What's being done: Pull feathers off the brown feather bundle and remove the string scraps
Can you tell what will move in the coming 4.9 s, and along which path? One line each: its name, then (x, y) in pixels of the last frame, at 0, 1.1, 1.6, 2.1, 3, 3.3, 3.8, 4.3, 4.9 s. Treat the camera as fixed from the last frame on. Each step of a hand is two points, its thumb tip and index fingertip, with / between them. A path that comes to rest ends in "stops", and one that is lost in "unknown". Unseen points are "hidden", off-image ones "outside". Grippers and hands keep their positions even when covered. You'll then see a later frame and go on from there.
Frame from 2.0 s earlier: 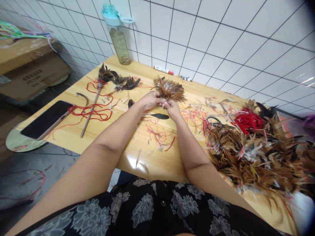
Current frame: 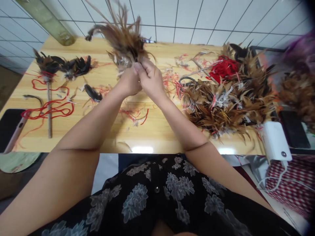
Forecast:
brown feather bundle: (127, 41) (179, 90) (149, 90) (131, 75) (147, 74) (143, 76) (137, 84) (148, 75) (143, 104)
left hand: (148, 83)/(143, 77) (96, 119)/(98, 118) (109, 117)/(111, 118) (112, 98)/(114, 97) (125, 91)/(128, 92) (125, 87)/(126, 90) (121, 78)/(120, 84) (136, 94)/(133, 98) (141, 96)/(141, 102)
right hand: (132, 66)/(139, 74) (173, 96)/(178, 106) (143, 98)/(155, 106) (128, 91)/(141, 98) (145, 91)/(153, 92) (140, 90)/(149, 95) (132, 93)/(146, 101) (150, 82)/(154, 91) (148, 94)/(148, 98)

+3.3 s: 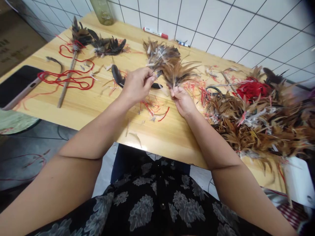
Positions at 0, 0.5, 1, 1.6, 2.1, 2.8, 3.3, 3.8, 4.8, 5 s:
brown feather bundle: (175, 73) (169, 79) (177, 74) (165, 101) (152, 100) (163, 83) (155, 99) (170, 74) (161, 79) (168, 75)
left hand: (154, 78)/(153, 82) (158, 67)/(151, 74) (162, 89)/(158, 92) (169, 92)/(163, 99) (158, 84)/(157, 87) (166, 96)/(164, 100) (161, 88)/(159, 91) (166, 92)/(160, 94) unknown
right hand: (167, 86)/(174, 94) (161, 87)/(170, 99) (176, 82)/(177, 92) (171, 93)/(168, 98) (163, 99)/(161, 103) (172, 90)/(170, 96) (164, 101)/(162, 105) (166, 91)/(170, 96) (159, 92)/(168, 100) (163, 94)/(169, 96)

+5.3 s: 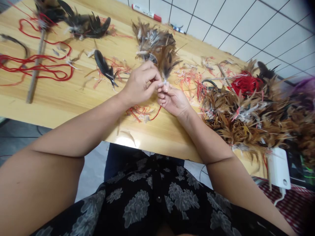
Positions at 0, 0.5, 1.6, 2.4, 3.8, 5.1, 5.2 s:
brown feather bundle: (166, 67) (164, 70) (168, 76) (169, 73) (166, 73) stops
left hand: (163, 82)/(158, 86) (164, 79)/(156, 80) (162, 89)/(161, 86) (166, 81)/(159, 79) (167, 90)/(165, 82) (165, 85)/(158, 84) (164, 86)/(159, 84)
right hand: (158, 88)/(164, 87) (155, 89)/(163, 91) (151, 83)/(160, 93) (155, 85)/(165, 94) (157, 87)/(162, 91) stops

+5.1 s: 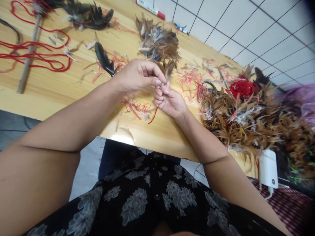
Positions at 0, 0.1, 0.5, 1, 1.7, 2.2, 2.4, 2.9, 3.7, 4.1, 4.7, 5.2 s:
brown feather bundle: (168, 71) (168, 72) (168, 71) (169, 71) (167, 72) (169, 72) (168, 72) (170, 71) (172, 78) (171, 78) (161, 83) (160, 86)
left hand: (167, 84)/(160, 82) (167, 84)/(161, 82) (168, 83)/(164, 77) (168, 80)/(162, 76) (163, 78)/(164, 78) (161, 74)/(163, 74) (161, 76)/(162, 77) (162, 78)/(162, 80) (166, 81)/(166, 80) (169, 85)/(161, 81) (161, 84)/(157, 84) (161, 89)/(157, 87)
right hand: (160, 85)/(164, 90) (160, 84)/(164, 90) (160, 82)/(166, 91) (157, 82)/(165, 91) (158, 83)/(164, 90) (157, 84)/(164, 90) (158, 84)/(164, 90) (159, 82)/(164, 90) (158, 82)/(158, 89) (155, 83)/(156, 89) (159, 86)/(158, 84) (157, 84)/(162, 89)

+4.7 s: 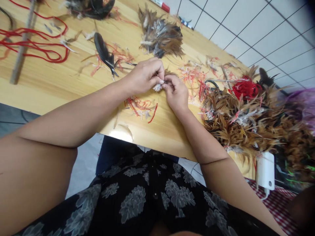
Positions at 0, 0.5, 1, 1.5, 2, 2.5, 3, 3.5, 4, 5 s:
brown feather bundle: (163, 80) (162, 83) (162, 86) (166, 85) (165, 85) (166, 81) (166, 82) (163, 87) (164, 91) (168, 91)
left hand: (163, 80)/(159, 81) (162, 86)/(159, 83) (160, 88)/(159, 86) (162, 84)/(154, 84) (160, 87)/(159, 86) (159, 88)/(158, 85) (159, 86)/(158, 84) (158, 86)/(158, 84) (169, 80)/(158, 80) (172, 79)/(159, 81)
right hand: (161, 83)/(159, 81) (158, 81)/(163, 86) (161, 86)/(163, 89) (165, 83)/(166, 89) (163, 90)/(164, 90) (163, 90)/(161, 89) (162, 88)/(159, 85) (162, 86)/(160, 90) (162, 85)/(163, 91) (164, 84)/(162, 90)

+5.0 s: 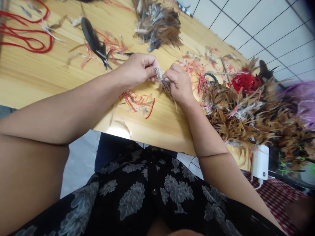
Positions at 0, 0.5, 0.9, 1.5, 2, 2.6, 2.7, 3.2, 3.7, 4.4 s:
brown feather bundle: (165, 85) (162, 90) (166, 82) (156, 51) (158, 56) (154, 56) (154, 55) (169, 55) (282, 101) (242, 132)
left hand: (170, 71)/(156, 74) (166, 72)/(155, 76) (161, 72)/(161, 59) (167, 70)/(156, 70) (168, 75)/(157, 71) (169, 77)/(154, 74) (169, 76)/(154, 73) (164, 74)/(156, 62) (156, 71)/(155, 67) (160, 71)/(152, 67)
right hand: (162, 77)/(160, 84) (155, 76)/(158, 86) (147, 72)/(154, 79) (150, 68)/(155, 71) (150, 70)/(158, 79) (151, 75)/(159, 81) (151, 75)/(158, 81) (160, 72)/(168, 80) (254, 111)/(247, 119) (239, 143)/(238, 144)

